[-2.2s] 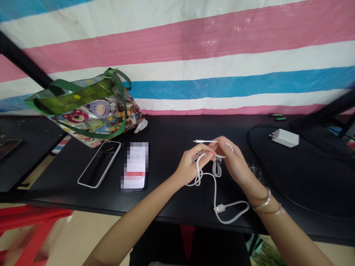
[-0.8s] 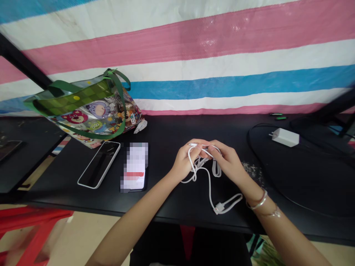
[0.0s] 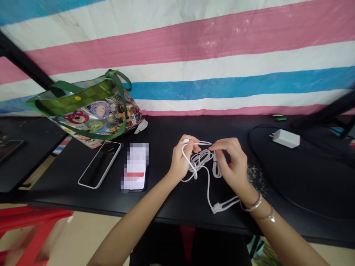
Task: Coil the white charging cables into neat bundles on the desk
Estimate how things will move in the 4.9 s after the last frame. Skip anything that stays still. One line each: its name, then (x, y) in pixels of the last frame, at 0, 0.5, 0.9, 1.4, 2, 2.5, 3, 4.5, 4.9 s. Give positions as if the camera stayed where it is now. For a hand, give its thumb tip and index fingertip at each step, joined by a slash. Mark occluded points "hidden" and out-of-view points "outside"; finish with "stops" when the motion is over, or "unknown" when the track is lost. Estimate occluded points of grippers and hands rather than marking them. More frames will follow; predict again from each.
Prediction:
white charging cable: (197, 164) (189, 166) (196, 164) (207, 163) (210, 166) (209, 166) (209, 167) stops
left hand: (195, 137)/(198, 145) (193, 139)/(196, 145) (190, 138)/(193, 144) (198, 142)/(202, 148) (199, 146)/(205, 150) (201, 147)/(207, 152) (205, 150)/(210, 157) (206, 154)/(211, 159) (206, 154)/(210, 159)
right hand: (216, 148)/(207, 153) (188, 174)/(186, 182) (194, 165)/(192, 172) (212, 147)/(204, 152) (208, 148)/(201, 152) (206, 150)/(202, 155) (206, 151)/(203, 153) (203, 151)/(205, 154) (201, 152)/(204, 156)

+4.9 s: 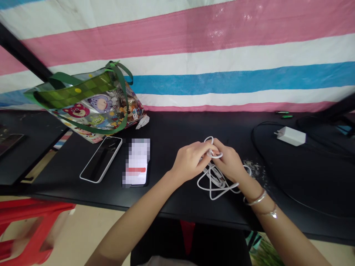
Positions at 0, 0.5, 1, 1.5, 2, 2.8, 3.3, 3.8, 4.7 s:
right hand: (205, 148)/(208, 152) (206, 150)/(203, 151) (207, 146)/(205, 144) (209, 145)/(208, 136) (212, 144)/(210, 134) (207, 148)/(205, 149) (205, 149)/(211, 156) (204, 151)/(207, 158) (203, 151)/(204, 158)

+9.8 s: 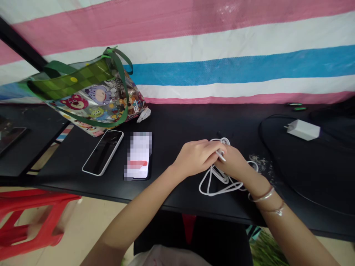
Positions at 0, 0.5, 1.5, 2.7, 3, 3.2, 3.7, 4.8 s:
white charging cable: (215, 165) (215, 165) (215, 163) (216, 152) (215, 152) (216, 152) (218, 148) (217, 157)
left hand: (216, 150)/(221, 152) (216, 150)/(222, 153) (211, 143)/(215, 145) (203, 128)/(207, 135) (202, 129)/(206, 134) (202, 129)/(207, 135) (203, 130)/(207, 135) (206, 135)/(212, 141)
right hand: (211, 153)/(206, 155) (211, 152)/(206, 155) (208, 147)/(207, 153) (208, 145)/(206, 149) (211, 144)/(208, 152) (211, 142)/(211, 154) (213, 139)/(209, 144) (206, 144)/(204, 151)

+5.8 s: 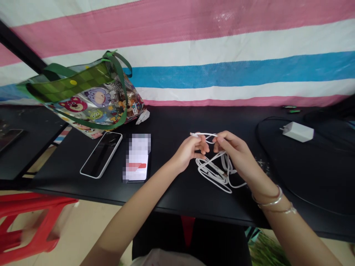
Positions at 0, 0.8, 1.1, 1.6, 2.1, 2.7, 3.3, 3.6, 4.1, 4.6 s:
white charging cable: (220, 154) (220, 150) (219, 150) (220, 154) (222, 152) (234, 145) (236, 145) (235, 147) (228, 145) (228, 147)
left hand: (202, 140)/(203, 143) (202, 130)/(204, 137) (194, 127)/(196, 135) (197, 127)/(202, 138) (196, 130)/(202, 134) (207, 137)/(208, 142) (207, 140)/(212, 142) (216, 151)/(227, 159) (218, 154)/(227, 160) (211, 151)/(221, 156)
right hand: (215, 137)/(213, 144) (215, 135)/(218, 139) (216, 134)/(216, 136) (212, 140)/(203, 143) (217, 136)/(214, 137) (234, 126)/(236, 131) (240, 126)/(243, 138) (238, 126)/(242, 138) (232, 129)/(234, 138) (233, 129)/(234, 135)

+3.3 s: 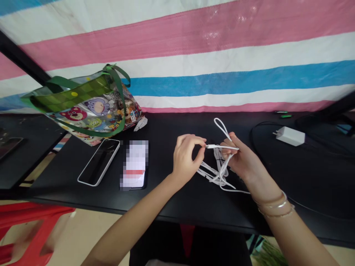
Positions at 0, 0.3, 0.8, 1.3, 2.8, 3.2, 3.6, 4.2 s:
white charging cable: (229, 151) (228, 153) (221, 151) (222, 152) (233, 152) (238, 151) (245, 153) (254, 151)
left hand: (201, 146)/(206, 148) (209, 157)/(221, 165) (212, 160)/(222, 165) (206, 157)/(216, 161) (213, 161)/(218, 157) (208, 158)/(216, 155) (206, 159)/(215, 158) (197, 152)/(208, 155)
right hand: (230, 133)/(236, 144) (229, 133)/(235, 144) (223, 136)/(227, 144) (225, 136)/(227, 141) (241, 125)/(255, 140) (250, 131)/(265, 137) (266, 139)/(282, 135) (291, 143)/(317, 140)

